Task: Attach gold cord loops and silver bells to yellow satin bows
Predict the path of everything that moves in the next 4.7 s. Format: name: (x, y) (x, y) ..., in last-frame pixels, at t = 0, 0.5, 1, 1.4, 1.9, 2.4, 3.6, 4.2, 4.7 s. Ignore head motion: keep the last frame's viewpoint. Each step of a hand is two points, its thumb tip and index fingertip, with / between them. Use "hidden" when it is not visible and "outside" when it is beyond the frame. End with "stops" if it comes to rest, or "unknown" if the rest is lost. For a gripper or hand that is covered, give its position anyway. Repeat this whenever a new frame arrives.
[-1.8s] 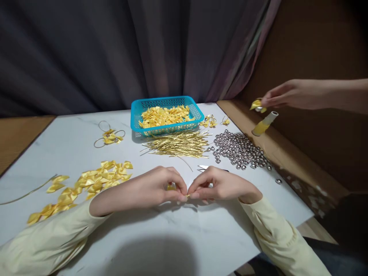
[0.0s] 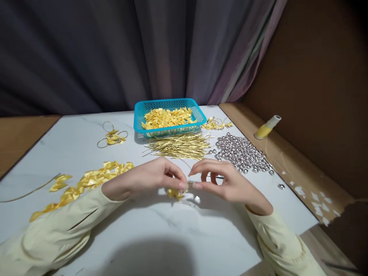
yellow satin bow with silver bell: (175, 194) (175, 194) (175, 194) (176, 191) (180, 158) (170, 152) (118, 140) (123, 118) (163, 146)
gold cord loop: (190, 188) (186, 181) (187, 178) (199, 168) (196, 178) (187, 182) (143, 144) (173, 173) (172, 171)
left hand: (188, 188)/(187, 192) (189, 179)/(181, 186) (183, 178)/(183, 182) (177, 197)/(181, 198) (183, 152)/(180, 156) (172, 150)/(168, 154) (151, 133)/(158, 134) (137, 124)/(139, 128) (162, 154)/(167, 153)
right hand: (194, 187)/(190, 181) (195, 178)/(187, 175) (200, 175)/(191, 174) (210, 164)/(199, 166) (193, 172)/(189, 172) (177, 179)/(172, 182) (145, 147)/(137, 146) (176, 153)/(166, 161) (185, 155)/(175, 166)

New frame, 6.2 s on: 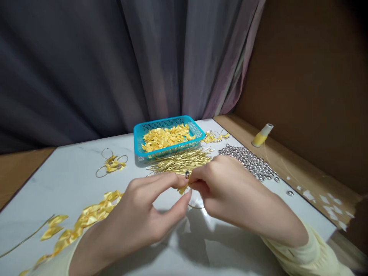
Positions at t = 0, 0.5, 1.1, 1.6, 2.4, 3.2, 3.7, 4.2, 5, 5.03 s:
yellow satin bow with silver bell: (185, 183) (185, 185) (187, 187) (188, 189) (189, 189) (186, 192) (183, 187) (184, 176) (180, 181) (180, 181)
left hand: (183, 192)/(187, 191) (181, 190)/(186, 177) (177, 190)/(181, 185) (179, 192)/(183, 188) (187, 190)/(178, 188) (186, 194)/(179, 192) (182, 188)/(177, 187) (175, 202)/(186, 194) (170, 191)/(175, 192) (170, 191)/(175, 191)
right hand: (210, 190)/(212, 197) (206, 187)/(207, 195) (197, 194)/(198, 187) (195, 195)/(198, 193) (203, 193)/(195, 193) (204, 183)/(197, 188) (195, 191)/(193, 182) (192, 190)/(194, 193) (190, 186)/(186, 196) (190, 186)/(187, 196)

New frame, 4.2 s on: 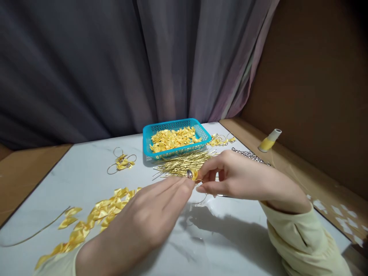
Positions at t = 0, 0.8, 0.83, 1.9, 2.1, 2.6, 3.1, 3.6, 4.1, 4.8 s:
yellow satin bow with silver bell: (193, 176) (190, 179) (190, 180) (189, 203) (190, 200) (189, 196) (190, 201) (192, 206) (194, 205) (195, 207)
gold cord loop: (200, 200) (198, 203) (198, 203) (198, 216) (194, 220) (195, 209) (197, 215) (201, 215) (206, 216) (204, 222)
left hand: (184, 199)/(195, 192) (180, 189)/(185, 189) (180, 188)/(185, 189) (190, 205)/(182, 198) (192, 202)/(182, 197) (190, 198)/(182, 192) (192, 202)/(184, 199) (197, 206)/(186, 202) (195, 212)/(193, 201) (188, 219)/(178, 237)
right hand: (201, 189)/(202, 192) (199, 184)/(195, 194) (199, 185)/(196, 194) (191, 206)/(201, 207) (195, 206)/(197, 200) (206, 197)/(200, 191) (192, 203)/(201, 198) (198, 209)/(205, 205) (200, 210)/(205, 206) (205, 205)/(206, 207)

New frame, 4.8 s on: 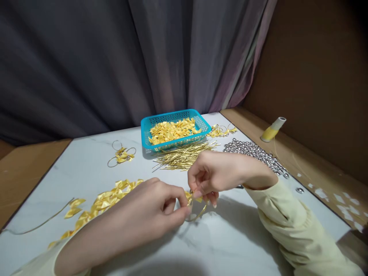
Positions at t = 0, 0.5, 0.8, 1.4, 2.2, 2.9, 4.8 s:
yellow satin bow with silver bell: (191, 198) (192, 197) (193, 195) (188, 190) (190, 200) (188, 190) (178, 210)
gold cord loop: (200, 212) (198, 208) (197, 205) (200, 201) (205, 208) (200, 202) (197, 177)
left hand: (184, 210)/(175, 226) (187, 201)/(181, 212) (189, 199)/(185, 199) (193, 195)/(189, 188) (189, 203)/(189, 207) (189, 195)/(186, 198) unknown
right hand: (201, 196)/(201, 198) (199, 199)/(202, 198) (198, 198)/(206, 194) (197, 196)/(205, 193) (197, 203)/(204, 198) (199, 194)/(199, 186) (183, 164)/(187, 161)

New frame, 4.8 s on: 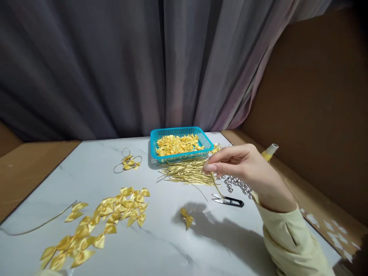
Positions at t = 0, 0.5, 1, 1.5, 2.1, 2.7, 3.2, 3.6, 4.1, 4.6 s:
gold cord loop: (215, 183) (228, 201) (231, 211) (209, 166) (187, 149) (193, 155) (194, 163) (197, 188) (195, 208) (197, 195)
right hand: (205, 172)/(206, 170) (209, 180)/(210, 179) (210, 184)/(210, 187) (209, 146)/(208, 150) (205, 146)/(205, 151) (210, 168)/(199, 159) (200, 174)/(192, 169) (203, 189)/(196, 182) (197, 213)/(200, 212) (198, 202)/(202, 205)

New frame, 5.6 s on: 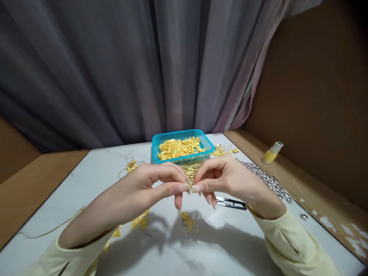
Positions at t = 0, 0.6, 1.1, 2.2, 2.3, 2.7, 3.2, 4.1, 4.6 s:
gold cord loop: (190, 189) (191, 196) (192, 200) (188, 188) (188, 184) (187, 179) (187, 175) (187, 170) (186, 169)
left hand: (189, 186)/(182, 207) (190, 191)/(187, 212) (190, 200)/(187, 223) (186, 178)/(176, 205) (186, 176)/(177, 203) (185, 176)/(178, 201) (186, 176)/(178, 200) (183, 173)/(188, 186) (183, 172)/(181, 191)
right hand: (191, 191)/(197, 191) (190, 205)/(196, 201) (192, 212)/(199, 205) (194, 182)/(190, 185) (194, 181)/(188, 183) (193, 179)/(185, 180) (196, 178)/(187, 183) (197, 176)/(192, 179) (196, 175)/(190, 176)

